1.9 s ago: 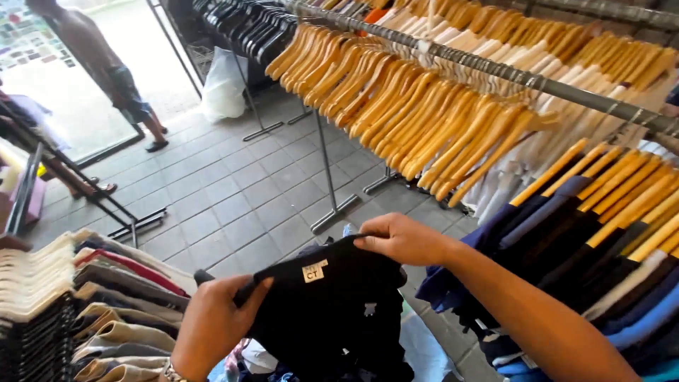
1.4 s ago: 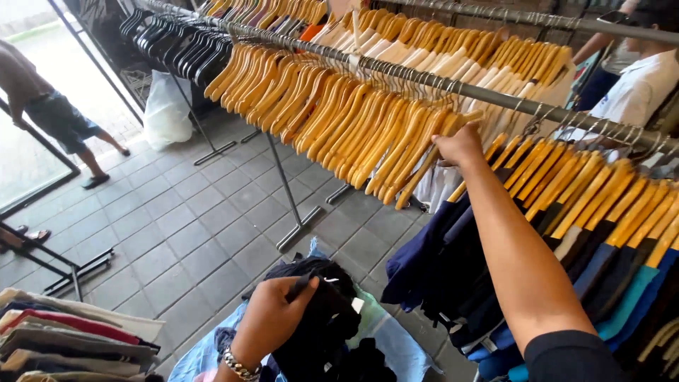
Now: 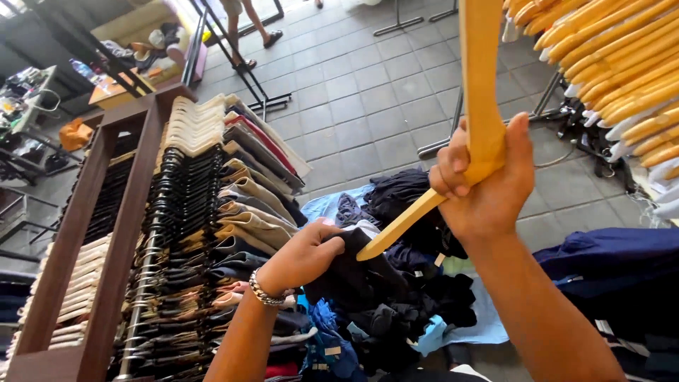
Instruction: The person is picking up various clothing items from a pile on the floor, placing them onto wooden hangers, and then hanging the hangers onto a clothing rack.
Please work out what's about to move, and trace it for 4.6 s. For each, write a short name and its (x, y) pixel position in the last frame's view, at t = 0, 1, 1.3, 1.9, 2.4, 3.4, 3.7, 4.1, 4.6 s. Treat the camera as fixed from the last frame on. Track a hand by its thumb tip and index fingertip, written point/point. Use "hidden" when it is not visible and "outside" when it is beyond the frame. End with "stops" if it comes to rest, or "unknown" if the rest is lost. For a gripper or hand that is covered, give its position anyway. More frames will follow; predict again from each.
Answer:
black T-shirt with white CT tag: (355, 278) (351, 285) (378, 266) (440, 296) (425, 263) (427, 254) (423, 248) (433, 272) (458, 280)
plain wooden hanger: (480, 149) (381, 242) (398, 235) (427, 251) (450, 240) (432, 214) (436, 227) (449, 245) (458, 230)
left hand: (343, 243)/(341, 265) (304, 244)/(315, 244) (303, 235)/(309, 233) (346, 237)/(368, 228) (354, 230)/(369, 228) (355, 222)/(371, 203) (364, 215)/(374, 209) (378, 222)/(388, 214) (418, 209)/(432, 211)
right hand: (521, 121)/(461, 133) (403, 235)/(389, 243) (428, 231)/(421, 239) (453, 243)/(448, 256) (470, 239)/(464, 242) (467, 228)/(456, 225) (475, 250)/(462, 243) (484, 265)/(476, 263) (462, 240)/(464, 246)

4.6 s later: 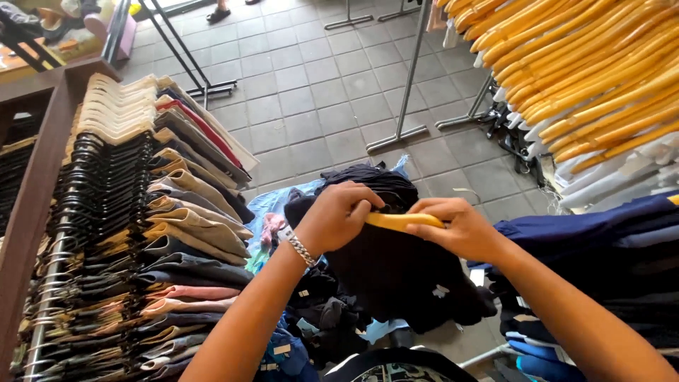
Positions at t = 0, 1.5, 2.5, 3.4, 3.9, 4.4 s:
black T-shirt with white CT tag: (403, 271) (378, 263) (386, 206) (398, 289) (476, 330) (486, 246)
plain wooden hanger: (403, 222) (336, 189) (383, 116) (434, 251) (599, 271) outside
left hand: (365, 201)/(379, 203) (322, 217)/(314, 210) (312, 162)/(304, 141) (379, 253)/(371, 234) (472, 284)/(494, 254) (544, 337)/(521, 248)
right hand: (407, 232)/(408, 237) (462, 194)/(454, 173) (443, 154)/(445, 155) (442, 278)/(431, 245) (616, 239)/(590, 223) outside

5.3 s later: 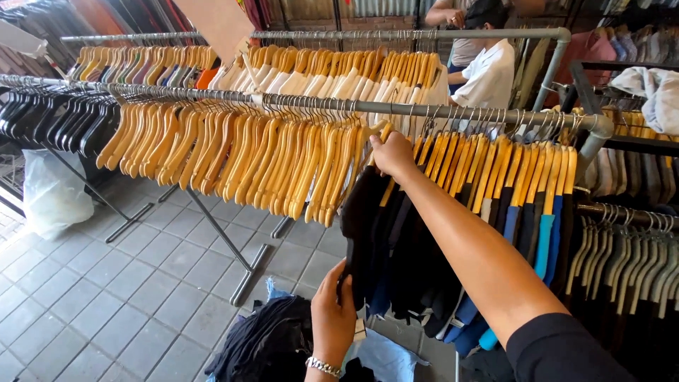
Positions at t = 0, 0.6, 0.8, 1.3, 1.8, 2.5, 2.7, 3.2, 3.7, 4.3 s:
black T-shirt with white CT tag: (364, 233) (401, 252) (387, 272) (367, 250) stops
left hand: (349, 281)/(346, 261) (382, 287)/(375, 260) (361, 303)/(362, 282) outside outside outside outside outside outside outside
right hand: (373, 135)/(379, 154) (382, 163)/(392, 136) (354, 204)/(363, 180) outside outside outside outside outside (272, 352)/(262, 356) (242, 328)/(248, 323)

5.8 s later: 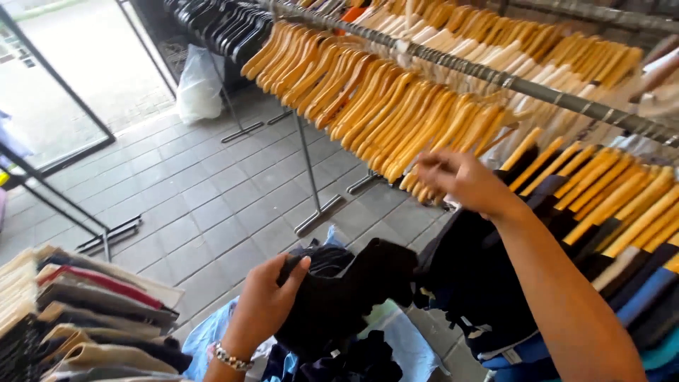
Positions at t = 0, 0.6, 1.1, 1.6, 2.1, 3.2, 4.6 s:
plain black T-shirt: (339, 297) (327, 329) (316, 351) (282, 361) (265, 375) (262, 342) (288, 341)
wooden hanger with dark label: (477, 143) (477, 147) (471, 190) (287, 282) (279, 295) (375, 209) (294, 283)
left hand: (309, 262)/(289, 288) (323, 311)/(315, 323) (306, 294)/(303, 313) (275, 324)/(278, 325) (214, 362)/(215, 371) (248, 348)/(256, 324) (275, 307)/(263, 301)
right hand: (426, 171)/(426, 168) (475, 135)/(531, 113) (451, 199)/(480, 156) (297, 329)/(294, 270) (301, 311)/(284, 284) (382, 213)/(365, 216) (325, 305)/(307, 272)

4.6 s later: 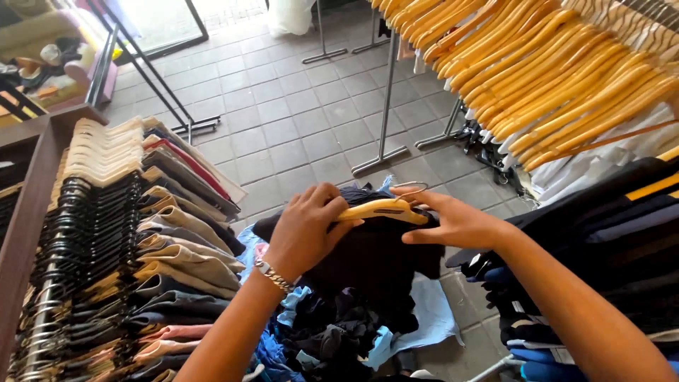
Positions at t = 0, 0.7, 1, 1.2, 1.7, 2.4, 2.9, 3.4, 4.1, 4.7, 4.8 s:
plain black T-shirt: (361, 260) (351, 245) (354, 248) (371, 247) (386, 273) (437, 289) (620, 277) (617, 205) (628, 175) (611, 174) (611, 174)
wooden hanger with dark label: (382, 210) (325, 180) (335, 169) (345, 155) (402, 178) (475, 265) outside outside outside outside outside
left hand: (354, 226)/(344, 217) (307, 205)/(298, 206) (313, 186)/(303, 176) (315, 176)/(286, 182) (355, 174)/(336, 198) (439, 178)/(441, 200) (590, 172)/(600, 112) (575, 139)/(638, 121) (573, 141)/(627, 123) (562, 148)/(634, 122) (561, 148)/(635, 122)
right hand: (403, 240)/(391, 204) (435, 215)/(450, 215) (409, 205)/(423, 196) (419, 200)/(440, 202) (434, 227)/(441, 220) (492, 299)/(472, 212) (653, 203)/(628, 169) (678, 124)/outside outside outside outside

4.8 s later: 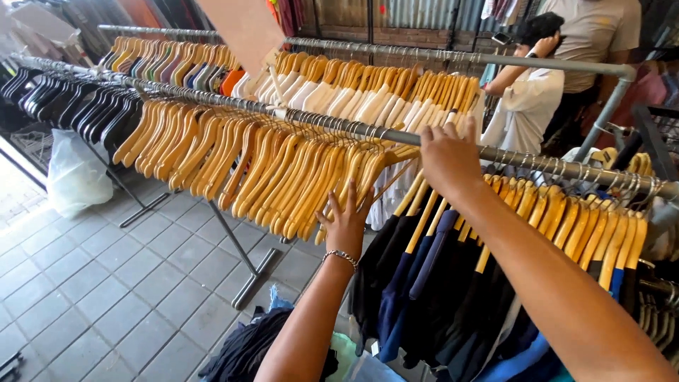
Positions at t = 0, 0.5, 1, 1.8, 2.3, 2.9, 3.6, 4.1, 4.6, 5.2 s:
left hand: (349, 226)/(374, 189) (330, 301)/(334, 273) outside outside outside outside outside outside outside outside
right hand: (425, 149)/(425, 130) (310, 283)/(308, 278) outside outside outside (255, 363)/(265, 355) outside outside outside (230, 357)/(230, 362)

